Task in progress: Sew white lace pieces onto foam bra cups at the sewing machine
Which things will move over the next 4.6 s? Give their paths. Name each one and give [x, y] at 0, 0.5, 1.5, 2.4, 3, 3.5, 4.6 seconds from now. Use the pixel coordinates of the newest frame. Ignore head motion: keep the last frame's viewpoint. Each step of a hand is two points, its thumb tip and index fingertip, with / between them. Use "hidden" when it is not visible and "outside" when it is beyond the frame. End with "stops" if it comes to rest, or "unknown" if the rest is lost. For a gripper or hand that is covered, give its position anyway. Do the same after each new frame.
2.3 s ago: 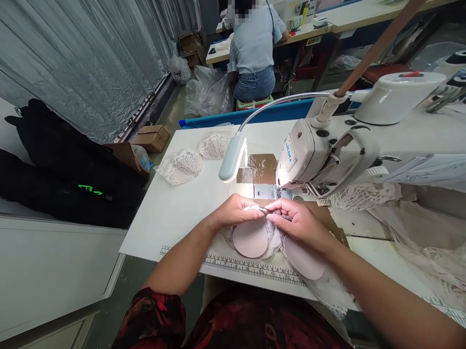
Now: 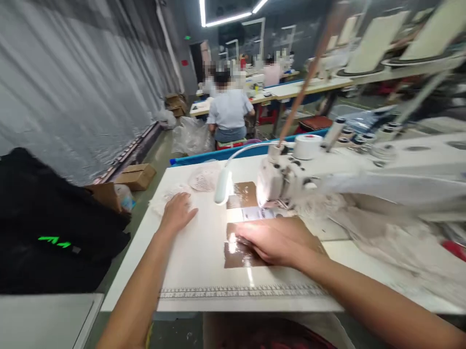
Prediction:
black thread snips: [355, 252] [400, 258] [395, 286] [404, 233] [393, 222] [395, 248] [277, 257]
foam bra cup with white lace: hidden hidden [362, 243] [371, 242] [363, 245] [375, 264] [237, 281]
left hand: [198, 211]/[194, 199] [336, 278]/[339, 268] [329, 225]/[323, 230] [358, 218]/[358, 221] [357, 249]/[346, 239] [352, 250]/[352, 249] [249, 274]/[248, 247]

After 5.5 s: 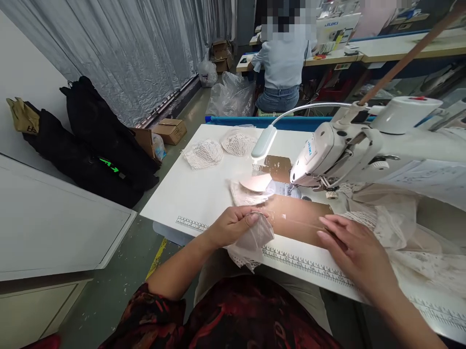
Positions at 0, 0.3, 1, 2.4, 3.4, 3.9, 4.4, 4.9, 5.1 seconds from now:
black thread snips: [331, 234] [368, 253] stops
foam bra cup with white lace: [251, 239] [280, 260] [276, 226] [284, 244] [271, 250] [271, 252] [273, 256] [275, 258] [278, 257]
foam bra cup with white lace: [252, 188] [256, 187] [208, 183] stops
left hand: [262, 216]/[272, 219] [276, 205]/[281, 197] [257, 259]/[262, 214] [266, 251]/[267, 248] [273, 268]/[273, 220] [274, 253]/[274, 237] [280, 246]/[274, 247] [287, 261]/[282, 248] [289, 249]/[281, 249]
right hand: [322, 233]/[316, 219] [276, 250]/[281, 255] [278, 262]/[275, 260] [320, 235]/[301, 236] [286, 261]/[283, 261] [280, 242]/[283, 253] [283, 242]/[289, 255] [285, 240]/[287, 252] [290, 239]/[291, 250]

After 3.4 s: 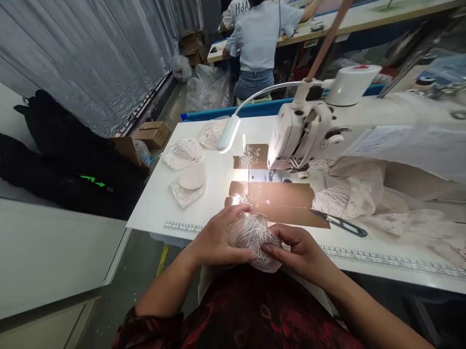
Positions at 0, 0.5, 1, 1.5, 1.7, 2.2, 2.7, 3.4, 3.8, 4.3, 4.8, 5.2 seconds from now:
foam bra cup with white lace: [254, 239] [255, 241] [258, 245] [260, 246] [262, 245] [245, 210] [249, 187] [250, 186] [249, 183] [247, 179] [236, 185] [226, 187]
foam bra cup with white lace: [189, 183] [189, 183] [189, 183] [189, 183] [189, 183] [189, 183] [189, 183] [189, 183] [189, 183] [189, 183] [189, 183] [179, 188]
left hand: [253, 258]/[251, 211] [254, 242]/[255, 226] [260, 234]/[256, 236] [266, 248]/[263, 236] [267, 236]/[263, 237] [241, 187]/[236, 195] [278, 198]/[270, 201] [270, 187]/[273, 184] [268, 185]/[271, 182] [265, 180]/[268, 174] [246, 188]/[244, 172] [175, 195]/[180, 193]
right hand: [265, 249]/[263, 248] [260, 231]/[265, 240] [263, 230]/[271, 241] [265, 228]/[268, 239] [268, 226]/[271, 236] [290, 205]/[285, 206] [285, 188]/[275, 192] [284, 192]/[271, 188] [285, 193]/[273, 190] [284, 192]/[272, 187] [280, 189]/[271, 184] [275, 192]/[268, 186]

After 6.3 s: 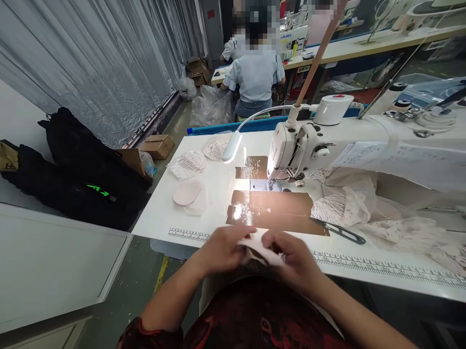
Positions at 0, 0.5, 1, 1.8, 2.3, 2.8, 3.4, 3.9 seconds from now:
foam bra cup with white lace: [261, 252] [268, 249] [266, 248] [266, 228] [263, 253] [262, 254] [273, 246] [232, 203]
left hand: [243, 248]/[255, 228] [253, 252]/[254, 214] [245, 238]/[248, 236] unknown
right hand: [266, 253]/[267, 254] [266, 250]/[262, 245] [279, 224]/[275, 228] [289, 222]/[291, 231] [265, 238]/[265, 243] [264, 230]/[268, 236] [272, 222]/[274, 228] [295, 207]/[290, 209]

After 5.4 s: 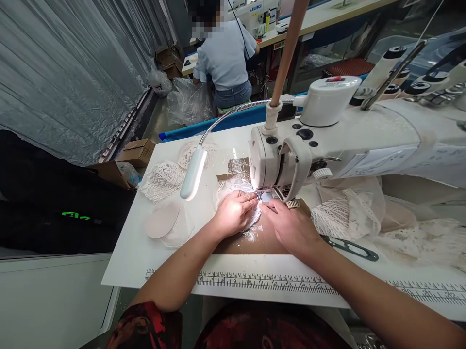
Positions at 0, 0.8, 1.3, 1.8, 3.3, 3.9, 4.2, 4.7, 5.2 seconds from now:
foam bra cup with white lace: [237, 202] [243, 221] [258, 245] [253, 235] [241, 223] [240, 223] [242, 222] [240, 222] [239, 208]
left hand: [255, 208]/[261, 201] [243, 239]/[259, 243] [259, 230]/[262, 213] [255, 221]/[260, 204] [251, 233]/[269, 228] [254, 235]/[269, 227] [253, 234]/[265, 220] [249, 230]/[261, 214] [247, 214]/[259, 202]

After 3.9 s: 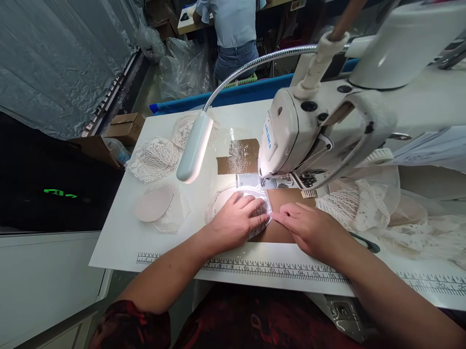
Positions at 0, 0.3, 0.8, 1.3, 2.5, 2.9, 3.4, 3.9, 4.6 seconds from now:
foam bra cup with white lace: [240, 209] [242, 209] [241, 209] [240, 194] [235, 180] [241, 207] [242, 208] [241, 196] [240, 185]
left hand: [255, 223]/[271, 215] [254, 222]/[267, 207] [249, 218]/[264, 202] [248, 201]/[262, 188] [248, 190]/[256, 181] [257, 205]/[251, 203] [258, 206]/[263, 194] [253, 202]/[263, 193] [257, 198]/[263, 189]
right hand: [291, 221]/[273, 218] [291, 221]/[276, 222] [287, 220]/[278, 222] [281, 208]/[270, 207] [282, 202]/[263, 192] [281, 200]/[265, 193] [278, 203]/[262, 197] stops

